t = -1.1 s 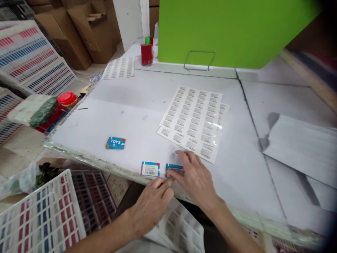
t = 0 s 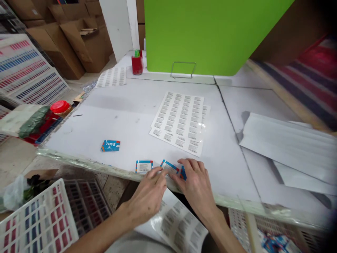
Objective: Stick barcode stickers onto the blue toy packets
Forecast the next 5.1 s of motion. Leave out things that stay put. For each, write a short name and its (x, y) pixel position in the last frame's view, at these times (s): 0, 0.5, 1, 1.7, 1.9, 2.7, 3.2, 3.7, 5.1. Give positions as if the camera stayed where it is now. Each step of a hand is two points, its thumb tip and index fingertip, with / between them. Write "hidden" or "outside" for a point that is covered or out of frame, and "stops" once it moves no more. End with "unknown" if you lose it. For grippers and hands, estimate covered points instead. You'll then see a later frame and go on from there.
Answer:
white barcode sticker sheet: (174, 225) (167, 214) (170, 224) (175, 221) (173, 220) (187, 226) stops
left hand: (163, 187)/(173, 182) (155, 180)/(157, 193) (171, 194)/(166, 201) (170, 189)/(166, 192) (167, 188)/(163, 188) (185, 201)/(182, 208) (185, 199)/(181, 206) (185, 198)/(181, 206) (184, 197)/(181, 202)
right hand: (172, 169)/(177, 162) (182, 203)/(179, 209) (182, 206)/(176, 199) (186, 208)/(180, 195) (188, 211)/(179, 202) (193, 169)/(192, 174) (192, 170)/(190, 175) (191, 170)/(190, 174) (191, 161)/(196, 159)

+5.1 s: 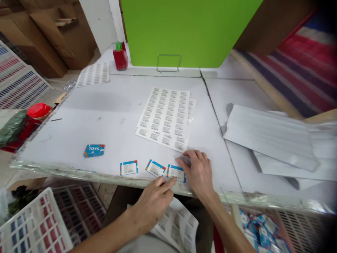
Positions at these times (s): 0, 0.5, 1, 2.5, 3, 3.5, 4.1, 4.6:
white barcode sticker sheet: (173, 225) (156, 220) (133, 211) hidden (108, 206) (110, 206) (112, 205) (130, 210)
blue toy packet: (176, 174) (175, 177) (153, 170) hidden hidden hidden hidden hidden
blue toy packet: (94, 150) (94, 150) (94, 150) (94, 150) (94, 150) (94, 155) (115, 158) (146, 165)
white barcode sticker: (176, 175) (174, 178) (153, 172) hidden hidden hidden hidden hidden
left hand: (171, 197)/(168, 202) (142, 203)/(146, 210) (116, 193)/(121, 199) unknown
right hand: (177, 160)/(182, 158) (175, 179)/(178, 177) (152, 174)/(152, 170) (247, 246)/(237, 230) (122, 169)/(120, 163) (97, 157)/(96, 154) (117, 162)/(114, 156) (151, 169)/(146, 161)

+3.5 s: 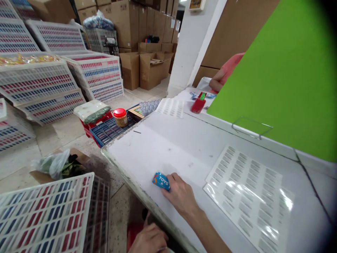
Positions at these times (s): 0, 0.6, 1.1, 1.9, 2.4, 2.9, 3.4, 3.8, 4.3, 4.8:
blue toy packet: (162, 181) (183, 201) (222, 240) outside outside stops
blue toy packet: hidden hidden hidden (228, 247) (228, 245) (220, 238) (216, 235) (213, 232) (198, 226) (191, 222)
blue toy packet: hidden (175, 195) (188, 200) stops
left hand: (170, 251)/outside outside outside outside outside outside outside outside outside outside
right hand: (168, 187)/(167, 183) (188, 209)/(185, 199) outside/(226, 236) outside/(232, 246) outside (228, 248)/(224, 234) (228, 234)/(222, 237) outside/(220, 235) outside/(223, 240) outside/(211, 233)

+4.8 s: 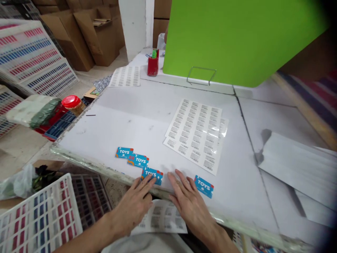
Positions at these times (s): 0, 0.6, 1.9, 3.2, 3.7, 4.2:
white barcode sticker sheet: (158, 218) (153, 215) (179, 221) (156, 216) (151, 212) (160, 218)
blue toy packet: (204, 186) (204, 186) (211, 190) (213, 195) stops
blue toy packet: (152, 176) (144, 173) (184, 182) (192, 187) stops
blue toy packet: hidden (150, 175) (150, 175) (157, 180) (172, 181) (176, 180)
blue toy packet: hidden hidden (150, 174) (156, 180) (152, 178) (148, 176)
left hand: (152, 202)/(149, 202) (140, 199)/(138, 203) (183, 214)/(178, 210) (148, 202)/(147, 203) (139, 198)/(138, 200) (146, 205)/(147, 209)
right hand: (170, 193)/(166, 176) (161, 183)/(160, 174) (204, 209)/(199, 189) (168, 205)/(161, 186) (182, 204)/(174, 187) (175, 204)/(169, 186)

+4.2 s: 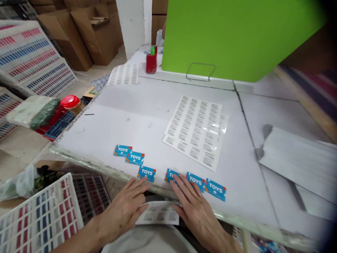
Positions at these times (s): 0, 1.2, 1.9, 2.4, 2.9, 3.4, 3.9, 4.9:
white barcode sticker sheet: (158, 214) (170, 236) (164, 251) outside (180, 245) (202, 244) (202, 244) (196, 237)
white barcode sticker: hidden hidden hidden (177, 233) (230, 217) (221, 197) (219, 197) (215, 195)
left hand: (145, 202)/(146, 206) (154, 199)/(154, 187) (168, 215)/(167, 231) (164, 214)/(162, 231) (177, 225)/(179, 236) (199, 236)/(206, 229) (202, 234)/(209, 229) (205, 231)/(207, 217)
right hand: (174, 201)/(167, 183) (189, 219)/(188, 228) (184, 229)/(172, 218) (186, 231)/(176, 217) (238, 220)/(232, 218) (222, 189)/(220, 194) (218, 189)/(217, 194) (210, 187)/(211, 170)

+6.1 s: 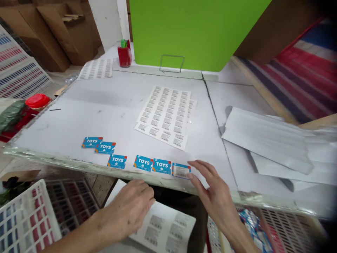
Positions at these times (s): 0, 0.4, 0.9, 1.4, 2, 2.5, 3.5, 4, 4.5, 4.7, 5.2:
white barcode sticker sheet: (152, 221) (141, 222) (133, 222) (134, 224) (132, 211) (133, 207) (131, 208) (131, 207) (125, 214) (131, 206) (127, 210)
white barcode sticker: hidden hidden (161, 209) (160, 208) (167, 169) (163, 169) (162, 168) (163, 169) (162, 172) stops
left hand: (153, 198)/(150, 212) (152, 202)/(153, 206) (148, 197)/(148, 210) (145, 197)/(144, 210) (144, 199)/(149, 207) (148, 196)/(152, 202) (149, 197)/(154, 194) (151, 197)/(155, 195) (139, 192)/(138, 201) (109, 187)/(110, 177) (97, 195)/(99, 189)
right hand: (190, 175)/(186, 163) (159, 206)/(157, 209) (163, 207)/(152, 202) (170, 208)/(161, 202) (170, 161)/(169, 167) (166, 162)/(165, 167) (162, 162)/(164, 153) (168, 162)/(176, 146) (157, 194)/(155, 201) (162, 195)/(163, 203) unknown

